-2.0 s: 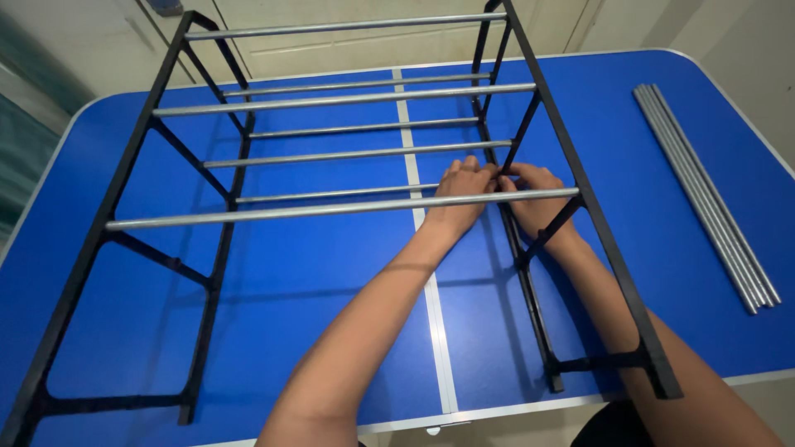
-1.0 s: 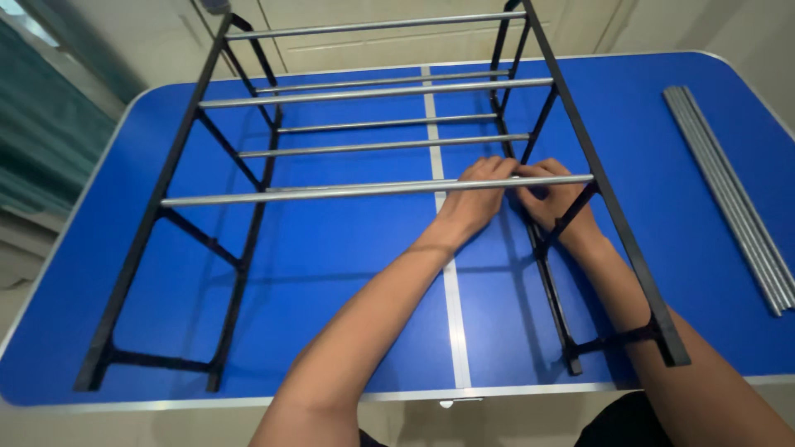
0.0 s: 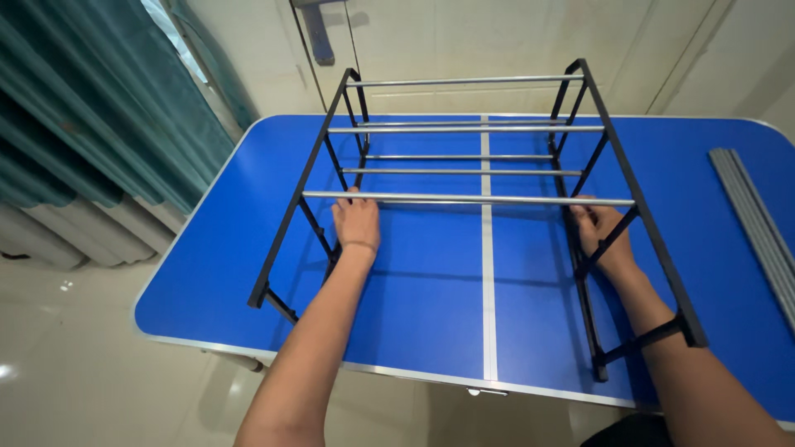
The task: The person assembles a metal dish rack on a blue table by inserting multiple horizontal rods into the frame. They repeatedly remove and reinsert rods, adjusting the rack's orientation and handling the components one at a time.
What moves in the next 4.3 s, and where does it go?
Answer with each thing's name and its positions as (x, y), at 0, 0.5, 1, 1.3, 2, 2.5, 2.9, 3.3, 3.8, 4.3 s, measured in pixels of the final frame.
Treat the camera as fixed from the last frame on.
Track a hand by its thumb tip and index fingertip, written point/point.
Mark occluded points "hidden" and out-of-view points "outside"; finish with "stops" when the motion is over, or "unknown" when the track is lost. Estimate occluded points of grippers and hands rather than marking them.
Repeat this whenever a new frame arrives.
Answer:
silver metal rod: (462, 201) (496, 187) (532, 213) (596, 218) (700, 201) outside (744, 255) (764, 267) hidden hidden
left hand: (366, 214)/(365, 202) (371, 209)/(375, 198) (467, 223)/(475, 207) (494, 236)/(506, 226) (564, 242)/(570, 235) (591, 253)/(597, 242) (597, 261)/(603, 256) (604, 264)/(608, 261) (599, 268)/(595, 264) (603, 250)/(592, 240)
right hand: (577, 208)/(575, 206) (613, 206)/(596, 218) (672, 209)/(648, 233) (676, 209)/(658, 218) (670, 203)/(662, 206) (763, 201)/outside (738, 260)/(750, 250) (750, 267)/(788, 252) (765, 269)/outside (707, 239)/(733, 219)

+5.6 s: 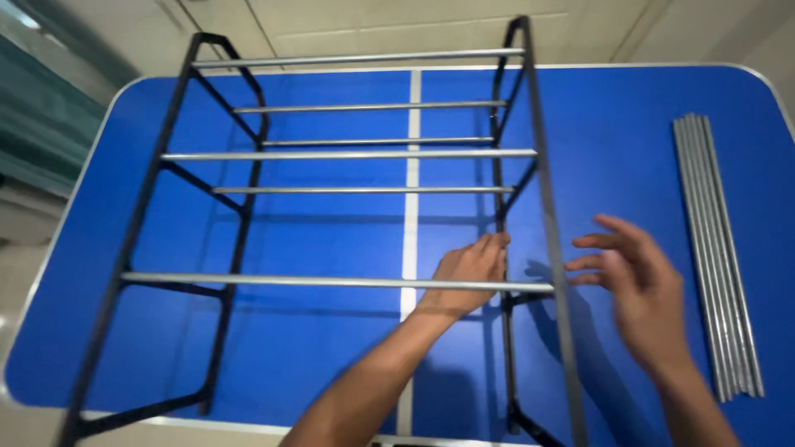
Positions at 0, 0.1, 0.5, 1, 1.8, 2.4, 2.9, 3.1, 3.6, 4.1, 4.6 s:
silver metal rod: (338, 282) (338, 282) (338, 282) (338, 282) (326, 223) (343, 215) (342, 215) (336, 228) (346, 226) (313, 211) (326, 228)
left hand: (501, 257)/(504, 240) (485, 262)/(487, 248) (295, 326)/(298, 307) (115, 217)/(120, 195) (103, 237)/(110, 217) (103, 236)/(110, 208) (86, 247)/(72, 216) (91, 242)/(90, 226) (95, 232)/(107, 218) (412, 223)/(426, 170) (525, 234)/(551, 207)
right hand: (597, 254)/(594, 221) (606, 250)/(607, 209) (540, 245)/(555, 198) (555, 237)/(547, 204) (205, 230)/(192, 209) (244, 210)/(248, 211) (200, 229)/(205, 217) (235, 235)/(228, 204) (557, 222)/(578, 180) (550, 219)/(565, 205) (549, 223)/(558, 207)

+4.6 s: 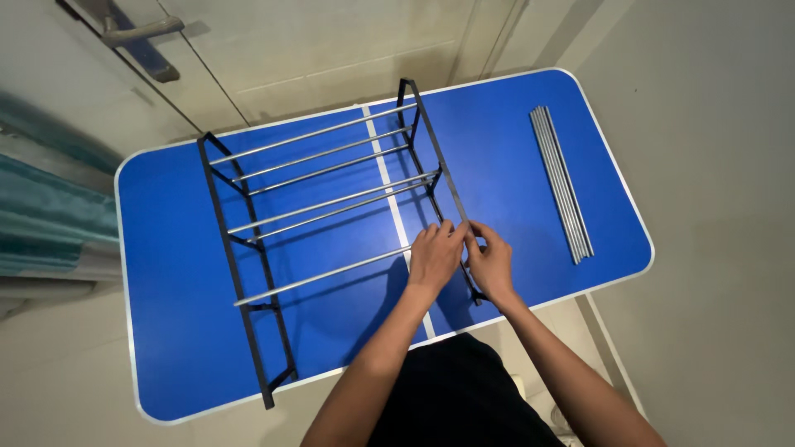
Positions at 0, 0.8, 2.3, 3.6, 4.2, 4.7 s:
silver metal rod: (354, 266) (344, 286) (532, 215) (538, 172) (544, 175) hidden
left hand: (457, 240)/(464, 225) (460, 237)/(450, 237) (451, 259)/(443, 235) (435, 286)/(436, 237) stops
right hand: (466, 232)/(467, 222) (471, 230)/(474, 221) (552, 276)/(554, 263) (553, 224)/(575, 215) (555, 224)/(583, 214) (483, 188)/(490, 171)

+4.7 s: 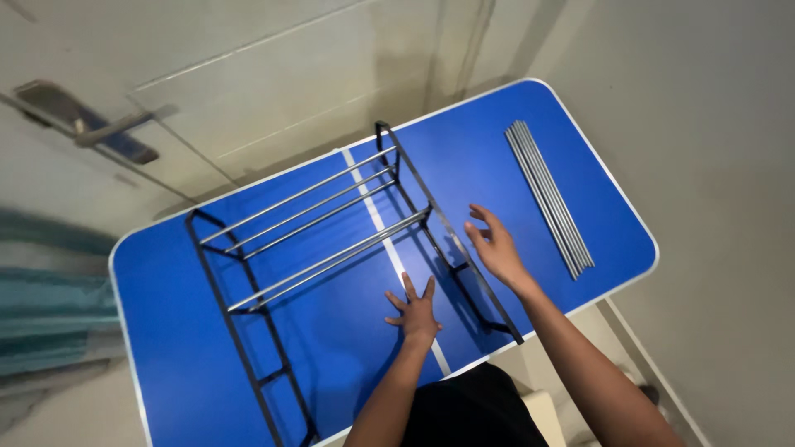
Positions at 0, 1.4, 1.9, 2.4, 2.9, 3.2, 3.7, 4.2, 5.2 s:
silver metal rod: (329, 260) (322, 274) (327, 274) (329, 272) (337, 285) (332, 265) (330, 296) (332, 300) (345, 209)
left hand: (440, 329)/(432, 278) (216, 332)/(206, 318) (217, 336)/(205, 321) (220, 336)/(206, 320) (214, 347)/(195, 326) (221, 355)/(215, 341) (218, 364)/(218, 339) (222, 366)/(218, 351) (373, 260)/(364, 242)
right hand: (469, 228)/(474, 207) (414, 248)/(412, 240) (423, 243)/(417, 240) (438, 244)/(421, 244) (443, 244)/(428, 246) (435, 237)/(426, 238) (434, 237)/(424, 236) (435, 241)/(427, 238) (398, 326)/(397, 306)

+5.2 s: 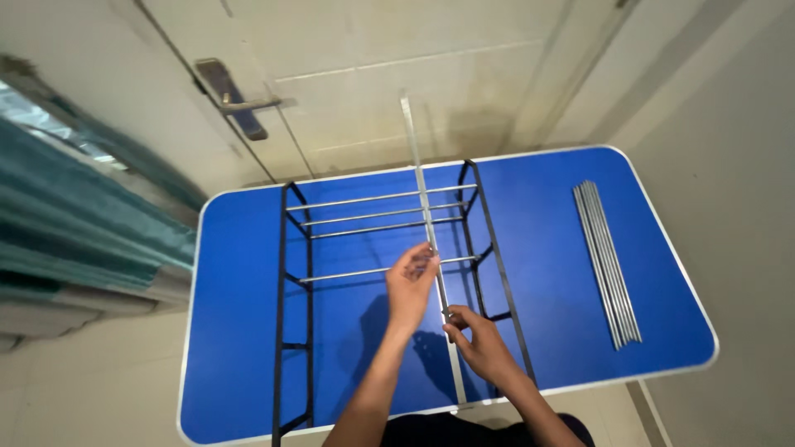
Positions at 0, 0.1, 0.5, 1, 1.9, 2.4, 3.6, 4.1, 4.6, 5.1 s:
silver metal rod: (425, 211) (449, 209) (507, 202) (580, 257) (564, 264) stops
left hand: (437, 261)/(432, 245) (456, 276)/(450, 259) (498, 302)/(498, 291) (525, 333)/(525, 324) (566, 334)/(564, 328) (559, 335)/(557, 328) (423, 332)/(418, 321) (275, 302)/(253, 289) (297, 312)/(295, 303) (254, 315)/(277, 309)
right hand: (443, 328)/(445, 311) (450, 330)/(452, 314) (500, 321)/(503, 309) (576, 330)/(583, 324) (589, 320)/(622, 294) (599, 317)/(617, 290) (536, 302)/(537, 280) (413, 312)/(413, 292) (374, 314)/(381, 288) (371, 307)/(383, 274)

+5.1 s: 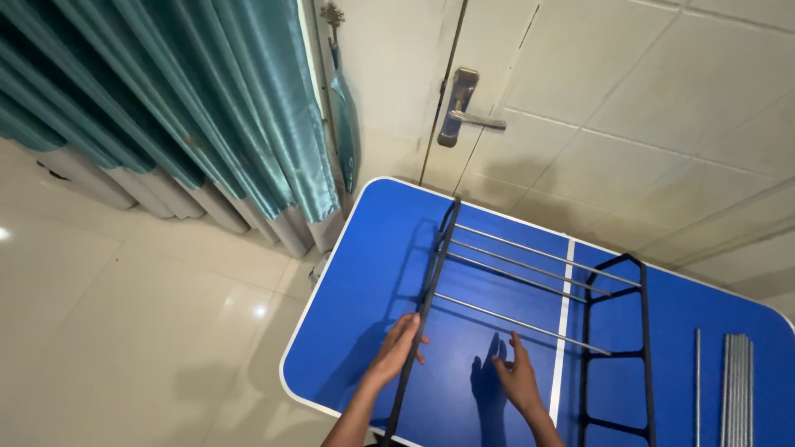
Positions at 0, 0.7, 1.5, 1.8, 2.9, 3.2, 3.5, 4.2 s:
silver metal rod: (519, 323) (519, 323) (527, 327) (529, 332) (516, 343) (512, 352) (518, 345) (518, 345)
left hand: (416, 315)/(423, 317) (430, 314)/(428, 295) (427, 303)/(435, 303) (446, 317)/(442, 300) (423, 311)/(423, 311) (420, 319)/(415, 306) (411, 323)/(405, 309) (570, 412)/(571, 391)
right hand: (494, 356)/(516, 331) (487, 341)/(497, 323) (525, 326)/(517, 322) (533, 330)/(535, 327) (524, 339)/(529, 342) (524, 350)/(522, 348) (562, 402)/(562, 385) (644, 443)/(641, 430)

